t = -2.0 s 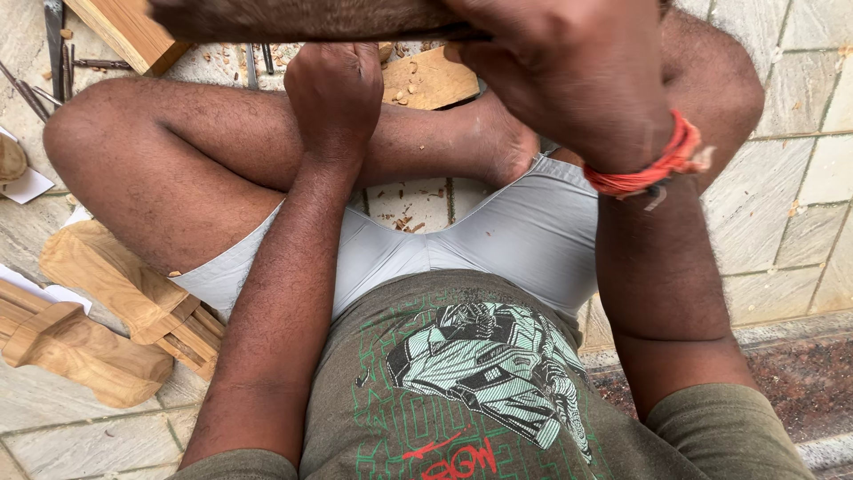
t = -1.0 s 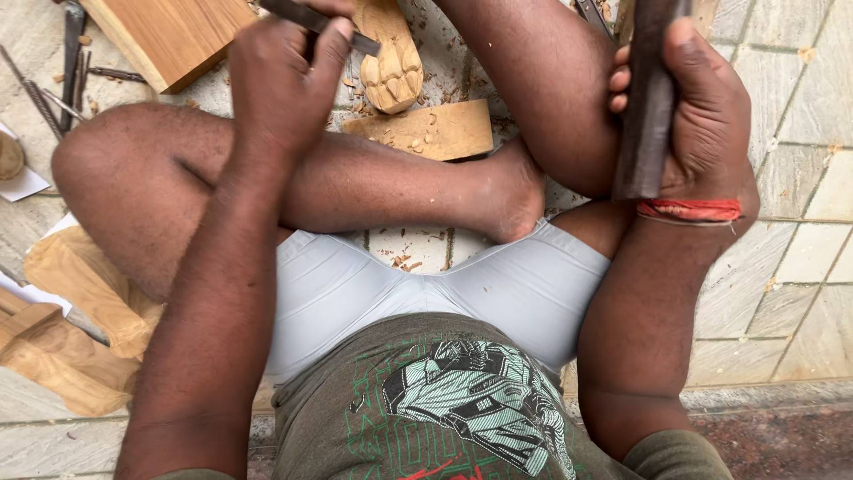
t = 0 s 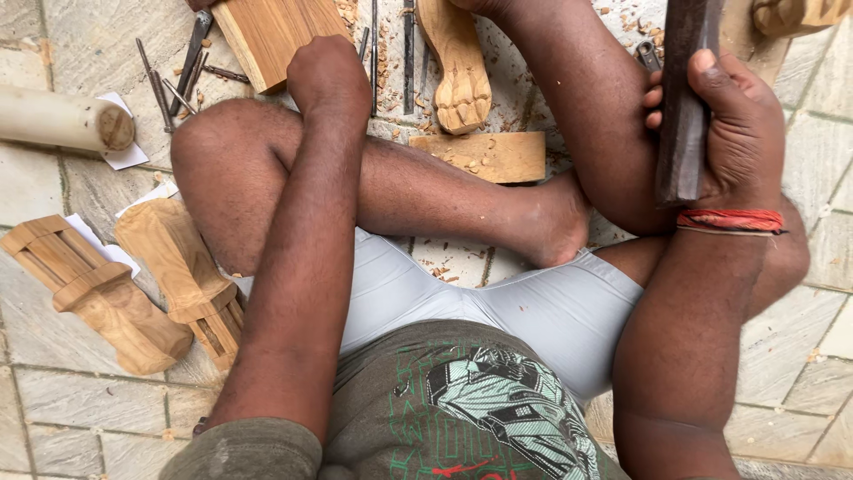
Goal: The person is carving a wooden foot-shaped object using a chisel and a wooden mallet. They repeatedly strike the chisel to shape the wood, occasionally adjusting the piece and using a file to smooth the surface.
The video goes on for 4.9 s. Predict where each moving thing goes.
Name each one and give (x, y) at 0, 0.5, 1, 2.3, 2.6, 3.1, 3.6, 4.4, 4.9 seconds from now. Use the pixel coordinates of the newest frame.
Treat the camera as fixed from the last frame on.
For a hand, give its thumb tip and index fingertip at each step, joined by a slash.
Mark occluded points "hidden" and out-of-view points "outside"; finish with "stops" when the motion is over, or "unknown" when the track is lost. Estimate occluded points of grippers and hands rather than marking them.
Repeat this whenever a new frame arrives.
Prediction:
dark wooden mallet: (685, 93) (667, 98) (646, 77) (612, 127) (607, 126) (624, 145) (576, 132) (617, 121) (598, 133)
grey steel gouge chisel: (363, 44) (365, 44) (504, 160) (505, 128) (503, 130) (500, 129) (493, 124) (415, 68) (432, 87)
left hand: (343, 77)/(331, 75) (379, 58)/(366, 45) (522, 146)/(513, 148) (532, 122)/(520, 122) (531, 127)/(519, 127) (526, 123)/(516, 123) (525, 130)/(518, 124) (441, 60)/(453, 53) (456, 83)/(459, 93)
right hand: (702, 59)/(679, 59) (681, 59)/(661, 49) (618, 82)/(676, 30) (526, 211)/(613, 172) (533, 204)/(617, 169) (532, 213)/(625, 185) (520, 220)/(588, 179) (542, 197)/(628, 158) (536, 200)/(618, 164)

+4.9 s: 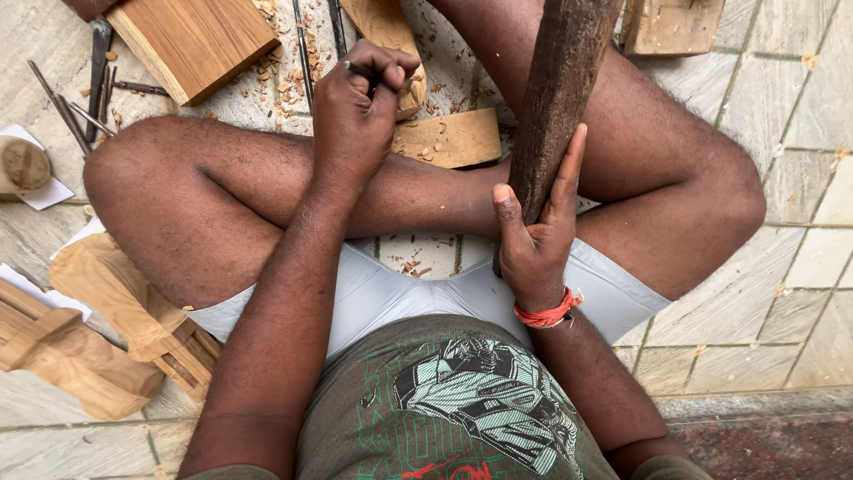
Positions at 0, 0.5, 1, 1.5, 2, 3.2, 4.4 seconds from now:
dark wooden mallet: (557, 107) (555, 114) (559, 116) (451, 81) (463, 89) (570, 100) (567, 106)
grey steel gouge chisel: (369, 76) (371, 75) (367, 67) (378, 76) (389, 85) (411, 58) (392, 64)
left hand: (395, 68)/(400, 80) (394, 69)/(392, 90) (384, 59)/(385, 74) (412, 102)/(413, 108) (412, 85)/(411, 75) (412, 75)/(418, 59) (406, 76)/(397, 62)
right hand: (499, 188)/(583, 138) (504, 194)/(592, 135) (506, 195)/(601, 127) (478, 180)/(531, 103) (496, 183)/(547, 105) (532, 157)/(613, 95) (520, 167)/(613, 103)

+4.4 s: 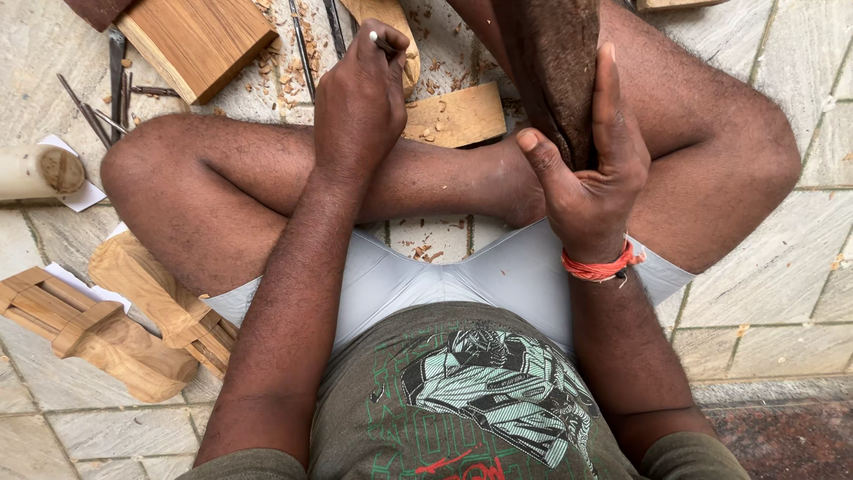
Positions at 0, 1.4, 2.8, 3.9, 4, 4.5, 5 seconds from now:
dark wooden mallet: (557, 69) (571, 71) (630, 68) (601, 43) (601, 44) (592, 40) (592, 43)
grey steel gouge chisel: (384, 45) (377, 28) (350, 27) (273, 15) (267, 14) hidden hidden
narrow dark steel chisel: (303, 48) (303, 48) (303, 48) (303, 48) (303, 48) (303, 48) (277, 8)
left hand: (400, 57)/(388, 43) (386, 39)/(372, 19) (364, 25)/(350, 16) (280, 74)/(276, 71) (282, 75)/(269, 75) (295, 57)/(274, 52) (299, 47)/(274, 63)
right hand: (513, 141)/(607, 60) (559, 67)/outside (609, 85)/(622, 46) (591, 40)/(588, 25) (591, 42)/(590, 27) (578, 52)/(582, 32) (576, 55)/(582, 26)

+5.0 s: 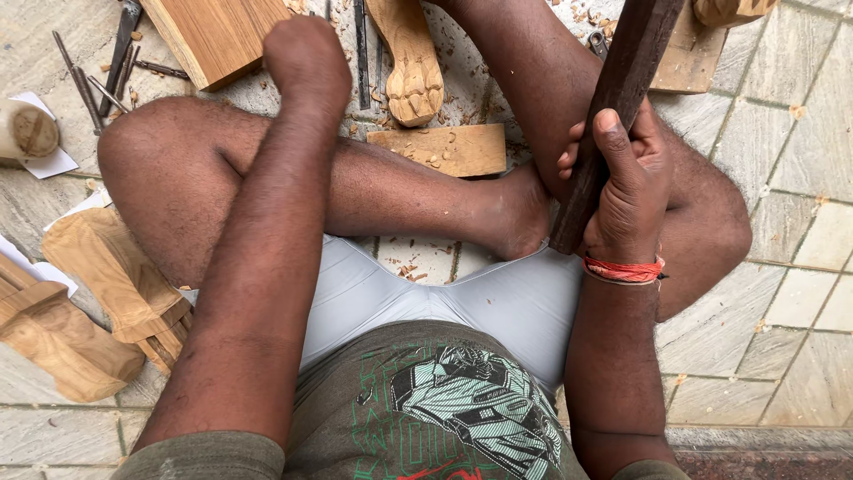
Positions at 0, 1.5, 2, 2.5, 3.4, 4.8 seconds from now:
dark wooden mallet: (616, 107) (605, 126) (593, 123) (586, 122) (535, 97) (342, 86)
narrow dark steel chisel: (328, 13) hidden hidden (491, 53) hidden hidden
right hand: (605, 113)/(606, 91) (604, 114)/(602, 97) (561, 129)/(598, 85) (553, 128)/(619, 73) (513, 157)/(576, 70) (453, 138)/(457, 58)

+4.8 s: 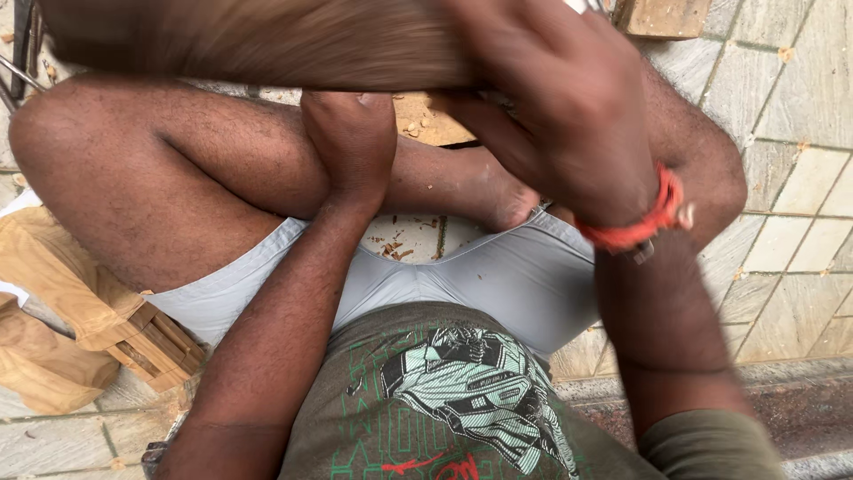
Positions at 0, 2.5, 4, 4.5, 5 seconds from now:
dark wooden mallet: (320, 43) (578, 33) (637, 49) (633, 53) (630, 66)
narrow dark steel chisel: hidden hidden outside (277, 4) (275, 17)
small thin silver chisel: hidden hidden (345, 27) (325, 38) (297, 53)
left hand: (370, 67)/(359, 74) (410, 26)/(390, 28) (254, 16)/(249, 6) (321, 10)/(311, 11) (294, 8)/(292, 20)
right hand: (453, 101)/(461, 0) (541, 53)/(564, 16) (627, 39)/(624, 4) (621, 44)/(618, 9) (614, 45)/outside

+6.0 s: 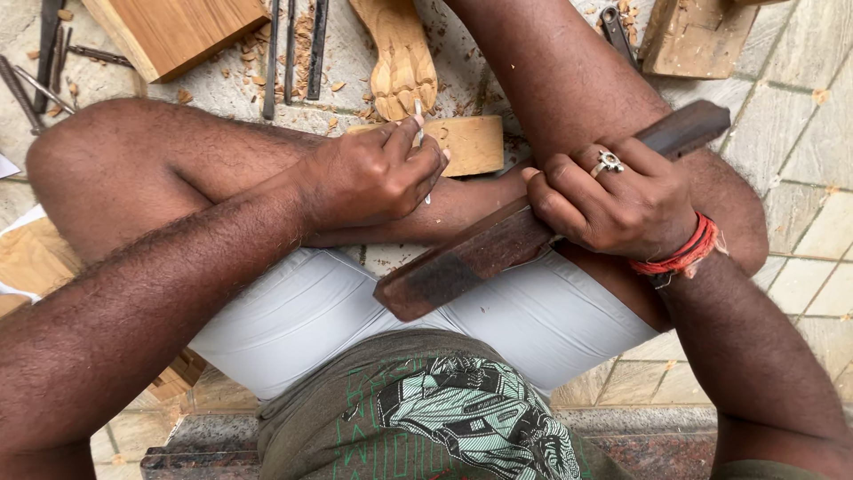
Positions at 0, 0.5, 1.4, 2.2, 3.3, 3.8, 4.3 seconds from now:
dark wooden mallet: (546, 213) (548, 205) (547, 186) (545, 211) (545, 210) (603, 115) (680, 57)
small thin silver chisel: (422, 152) (424, 148) (418, 143) (422, 149) (425, 145) (318, 10) (391, 63)
left hand: (423, 165)/(429, 144) (426, 165)/(426, 145) (419, 170)/(429, 138) (419, 170)/(436, 148) (416, 160)/(438, 142) outside/(359, 10) (411, 74)/(406, 57)
right hand: (546, 174)/(541, 171) (548, 165)/(556, 164) (565, 148)/(579, 163) (555, 164)/(563, 168) (557, 159)/(568, 169) (630, 115)/(670, 122) (681, 89)/(706, 59)

